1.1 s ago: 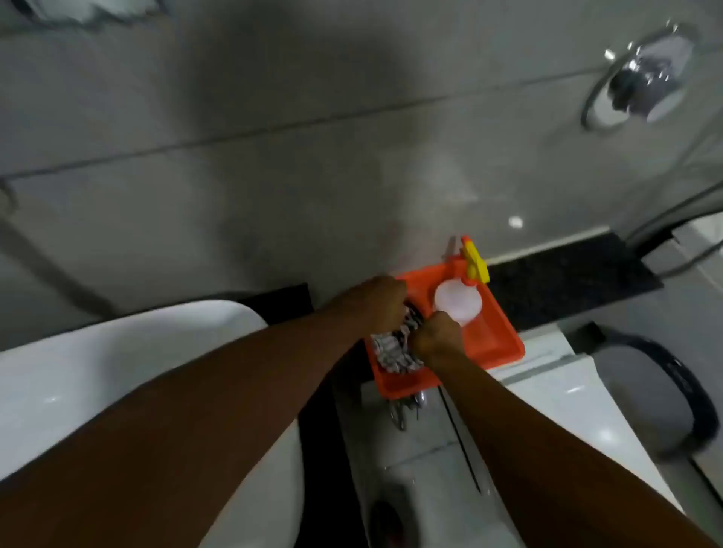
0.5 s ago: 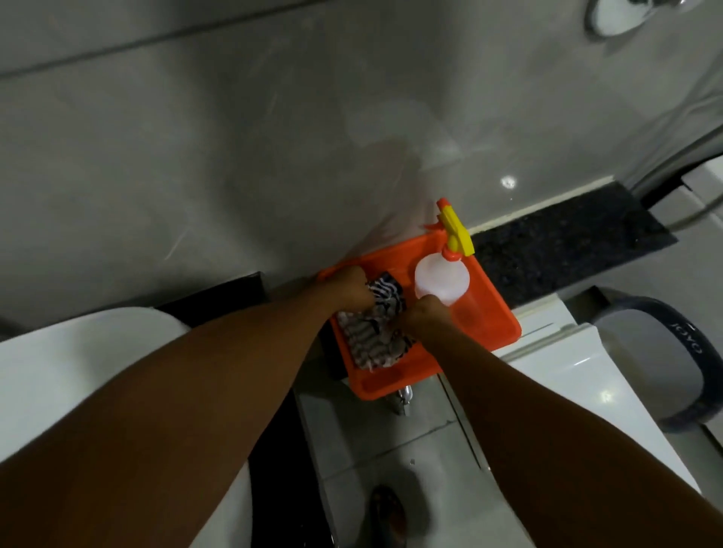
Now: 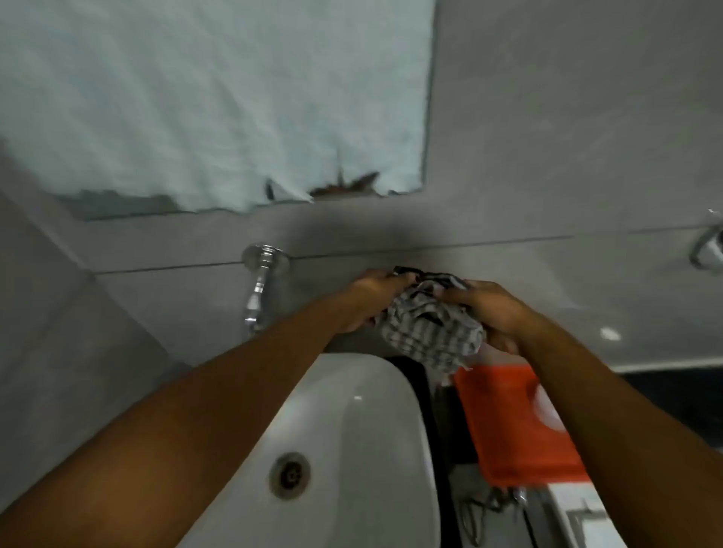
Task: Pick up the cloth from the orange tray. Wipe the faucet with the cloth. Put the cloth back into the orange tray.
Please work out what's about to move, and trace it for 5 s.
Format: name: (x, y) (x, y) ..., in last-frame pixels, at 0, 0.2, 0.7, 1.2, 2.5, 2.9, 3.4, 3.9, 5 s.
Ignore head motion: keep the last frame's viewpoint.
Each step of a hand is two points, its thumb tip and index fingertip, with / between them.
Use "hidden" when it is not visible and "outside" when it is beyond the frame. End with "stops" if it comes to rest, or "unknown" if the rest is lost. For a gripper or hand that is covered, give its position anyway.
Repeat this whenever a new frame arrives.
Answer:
black and white checkered cloth: (432, 323) (315, 293) (278, 292) (294, 301) (273, 344) (296, 359) (278, 353) (272, 438) (328, 418)
left hand: (418, 276)/(414, 289) (291, 253)/(279, 275) (253, 253)/(249, 278) (286, 270)/(280, 275) (238, 330)/(255, 321) (280, 301)/(265, 291) (284, 326)/(272, 323) (270, 406)/(283, 397) (298, 406)/(312, 406)
right hand: (436, 299)/(431, 298) (332, 279)/(319, 268) (281, 263)/(295, 262) (372, 247)/(409, 206) (328, 251)/(347, 204) (327, 251)/(348, 203) (325, 252)/(349, 205) (315, 272)/(347, 220) (341, 379)/(338, 380)

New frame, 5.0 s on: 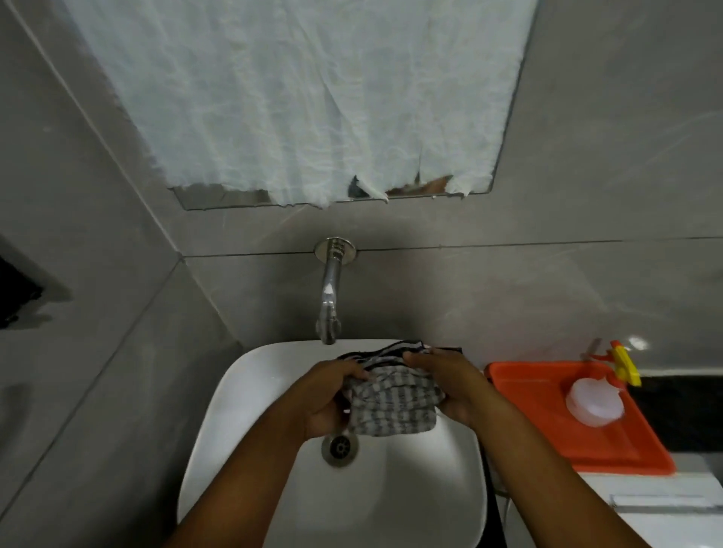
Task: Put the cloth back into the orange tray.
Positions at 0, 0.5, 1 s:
black and white checkered cloth: (391, 393) (545, 405) (532, 412)
left hand: (368, 380)/(376, 382) (547, 374)/(549, 363) (533, 397)/(528, 394)
right hand: (403, 360)/(397, 361) (566, 429)/(559, 414) (545, 420)/(543, 421)

